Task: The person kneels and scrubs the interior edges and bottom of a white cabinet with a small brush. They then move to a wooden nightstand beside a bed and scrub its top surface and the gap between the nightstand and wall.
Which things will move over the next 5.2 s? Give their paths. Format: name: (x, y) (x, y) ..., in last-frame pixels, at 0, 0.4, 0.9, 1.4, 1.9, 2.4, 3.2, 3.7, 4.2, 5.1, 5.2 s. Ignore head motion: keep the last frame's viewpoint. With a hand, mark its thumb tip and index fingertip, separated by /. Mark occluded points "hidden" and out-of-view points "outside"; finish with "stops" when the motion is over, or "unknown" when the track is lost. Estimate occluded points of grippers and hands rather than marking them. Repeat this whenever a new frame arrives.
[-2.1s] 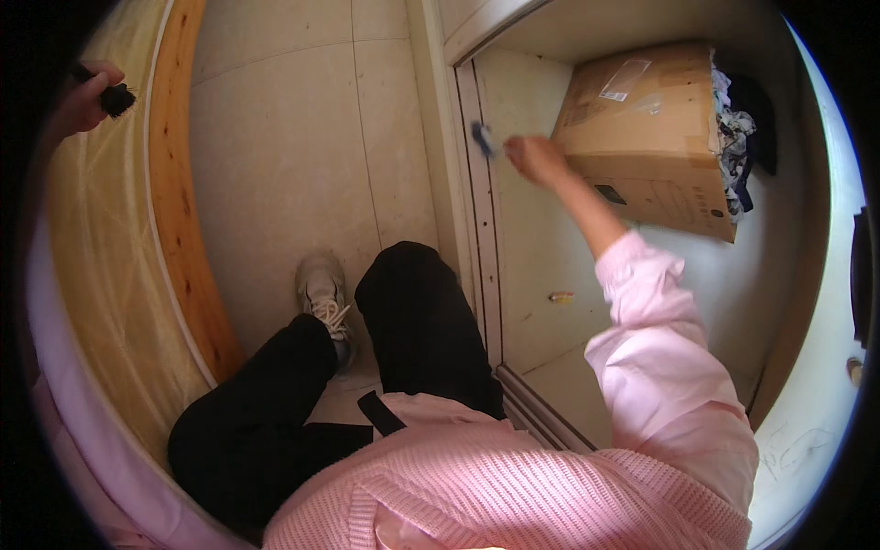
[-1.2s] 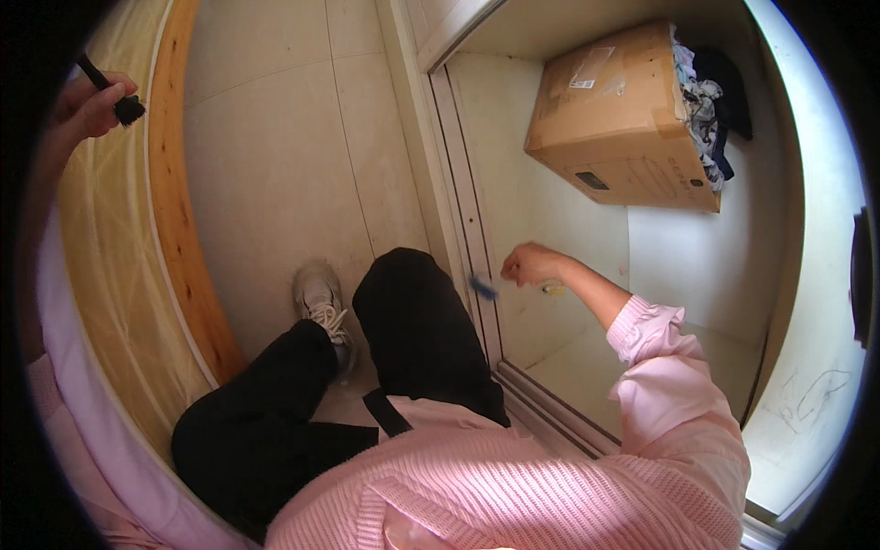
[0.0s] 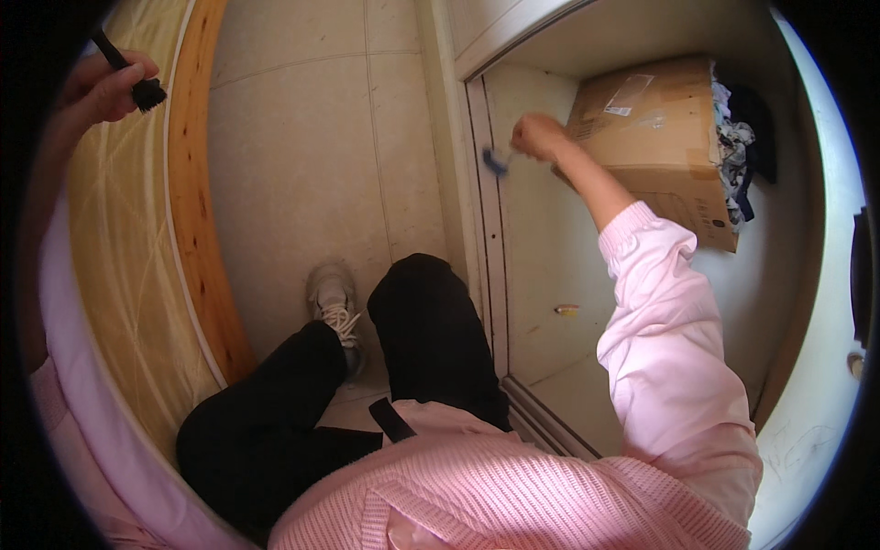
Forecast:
white brush with blue bristles: (506, 155) (478, 110) (483, 96) (501, 182) (503, 219) (304, 105) (283, 51) (263, 19) (262, 23) (251, 29) (250, 31)
small black brush: (124, 69) (127, 61) (128, 63) (127, 61) (127, 61) (277, 144) (477, 146) (480, 84) stops
left hand: (152, 64)/(157, 64) (139, 75)/(147, 63) (135, 78)/(141, 72) (135, 71)/(141, 63) (134, 83)/(148, 76) (262, 173)/(264, 158) (260, 127)/(272, 101) (259, 85)/(270, 59) stops
right hand: (517, 145)/(523, 152) (490, 102)/(495, 105) (496, 93)/(501, 98) (514, 172)/(518, 177) (516, 200)/(519, 205) (368, 162)/(348, 132) (497, 139)/(486, 137) (489, 76)/(481, 84) (485, 80)/(483, 85) stops

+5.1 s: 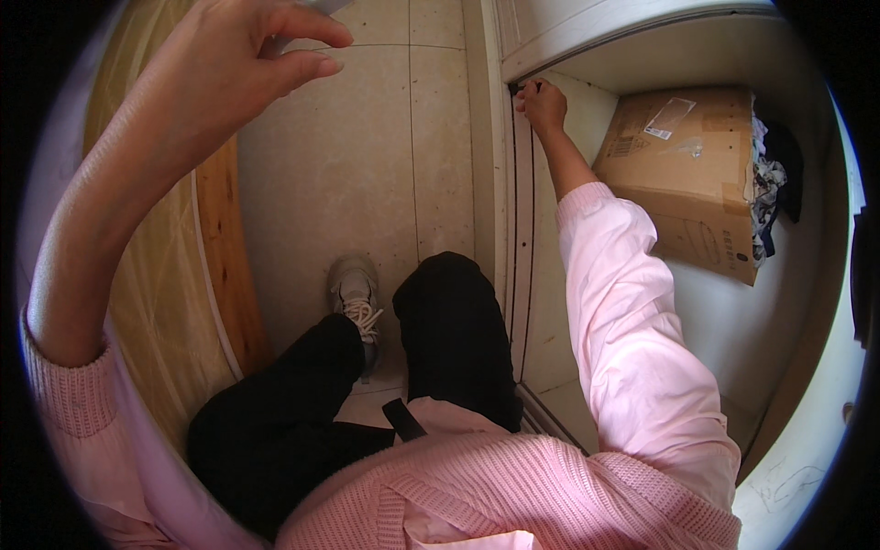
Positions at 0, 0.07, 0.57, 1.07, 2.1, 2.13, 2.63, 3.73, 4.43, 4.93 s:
white brush with blue bristles: (305, 7) (304, 9) (294, 23) (284, 37) (283, 42) (282, 43) (286, 43) (263, 103) stops
small black brush: (524, 88) (523, 90) (526, 105) (530, 161) (524, 130) (524, 135) (525, 130) (527, 137) (521, 168) (518, 190)
left hand: (316, 69)/(322, 46) (316, 70)/(321, 46) (314, 65)/(326, 41) (315, 63)/(324, 41) (334, 74)/(331, 52) (338, 74)/(333, 50) (344, 74)/(337, 50) (342, 76)/(331, 49) (351, 61)/(332, 50) (343, 73)/(330, 52)
right hand: (526, 82)/(521, 89) (525, 84)/(522, 91) (530, 97)/(522, 105) (533, 150)/(529, 158) (524, 117)/(522, 126) (524, 120)/(522, 129) (524, 119)/(523, 130) (530, 126)/(527, 133) (518, 153)/(519, 159) (516, 171)/(517, 180)

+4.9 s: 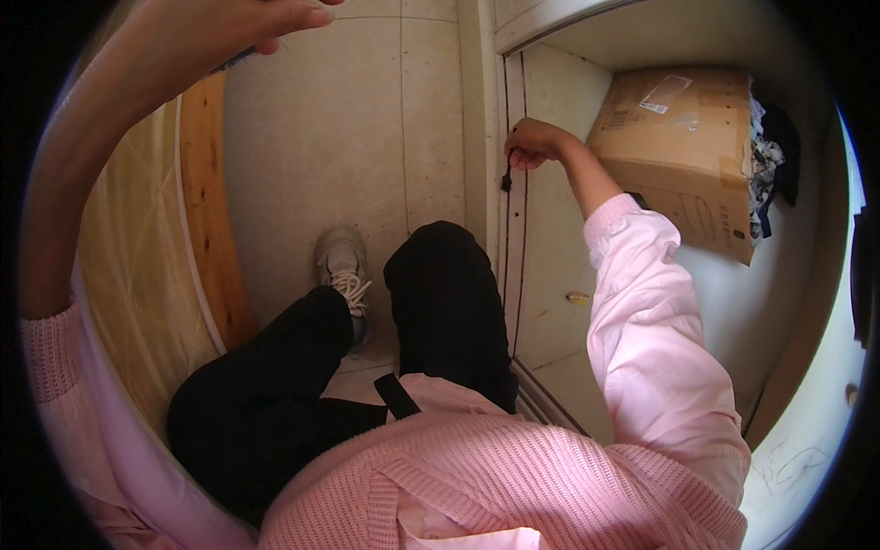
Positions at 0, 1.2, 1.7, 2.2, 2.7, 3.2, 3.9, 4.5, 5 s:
white brush with blue bristles: (245, 54) outside outside outside (246, 58) hidden hidden hidden (237, 59)
small black brush: (510, 161) (525, 61) (524, 55) (528, 58) (524, 62) (523, 59) (524, 62) (517, 103) (520, 112)
right hand: (509, 142)/(509, 151) (526, 53)/(521, 59) (528, 42)/(522, 51) (537, 48)/(529, 51) (531, 50)/(525, 54) (530, 49)/(523, 53) (528, 51)/(522, 56) (511, 93)/(510, 102) (519, 101)/(516, 109)

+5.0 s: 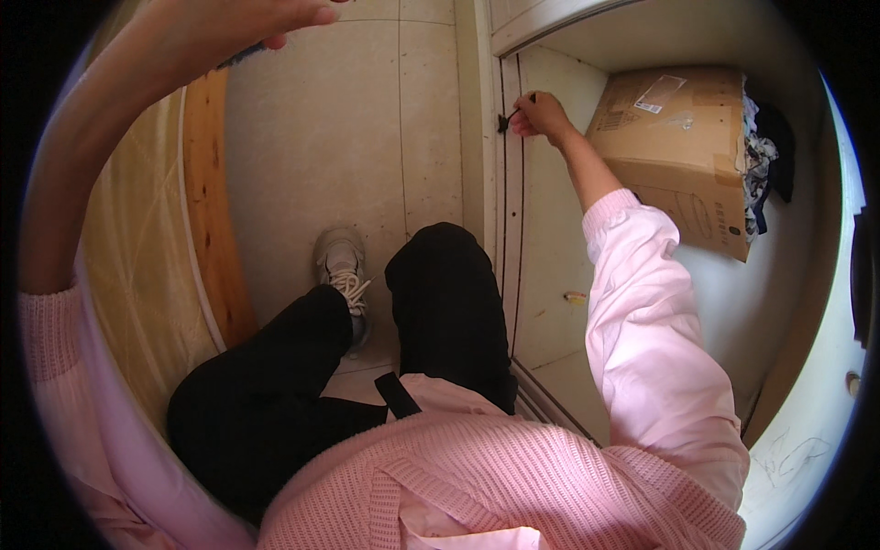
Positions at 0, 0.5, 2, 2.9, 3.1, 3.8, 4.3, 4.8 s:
small black brush: (516, 113) (518, 123) (521, 103) (525, 130) (519, 161) (513, 152) (514, 181) (509, 210)
left hand: (348, 16)/outside (350, 15)/(330, 4) (352, 17)/(334, 1) (338, 12)/(324, 1) (340, 11)/outside (337, 14)/(322, 1) (354, 10)/outside (314, 16)/(309, 3)
right hand: (516, 101)/(512, 109) (520, 105)/(517, 112) (519, 97)/(515, 106) (523, 120)/(520, 129) (518, 141)/(517, 149) (512, 138)/(512, 146) (511, 166)/(511, 174) (510, 189)/(509, 198)

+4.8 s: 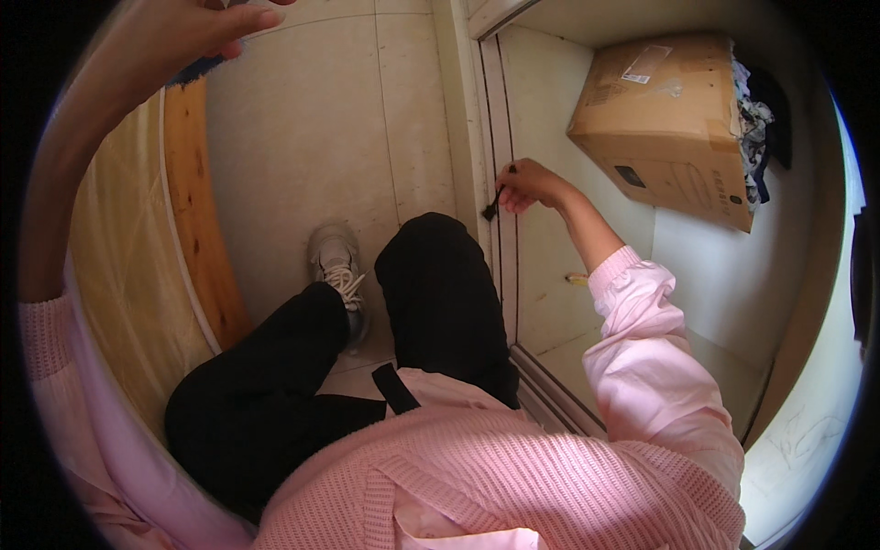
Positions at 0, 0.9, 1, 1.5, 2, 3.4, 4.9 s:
small black brush: (500, 192) (505, 111) (495, 164) (485, 173) (486, 65) (519, 32) (531, 103)
left hand: (265, 22)/(262, 9) (251, 26)/(254, 5) (249, 28)/(252, 9) (250, 30)/(256, 12) (245, 32)/(249, 16) (233, 46)/(243, 27) (249, 26)/(252, 9)
right hand: (499, 171)/(500, 181) (504, 108)/(499, 118) (498, 142)/(498, 152) (491, 147)/(488, 156) (485, 62)/(480, 68) (525, 24)/(517, 24) (537, 90)/(531, 102)

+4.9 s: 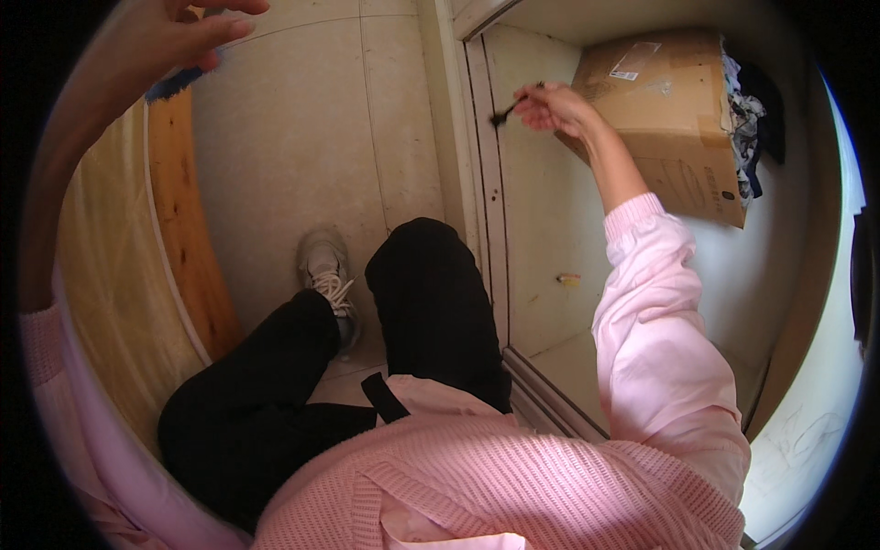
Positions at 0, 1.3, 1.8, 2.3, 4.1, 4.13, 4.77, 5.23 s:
small black brush: (517, 103) (510, 109) (508, 171) (507, 191) (500, 186) (507, 171) (516, 144) (517, 180)
right hand: (523, 90)/(517, 102) (506, 100)/(513, 115) (506, 151)/(518, 163) (507, 167)/(515, 180) (507, 166)/(506, 181) (513, 157)/(510, 171) (519, 135)/(520, 148) (519, 167)/(523, 179)

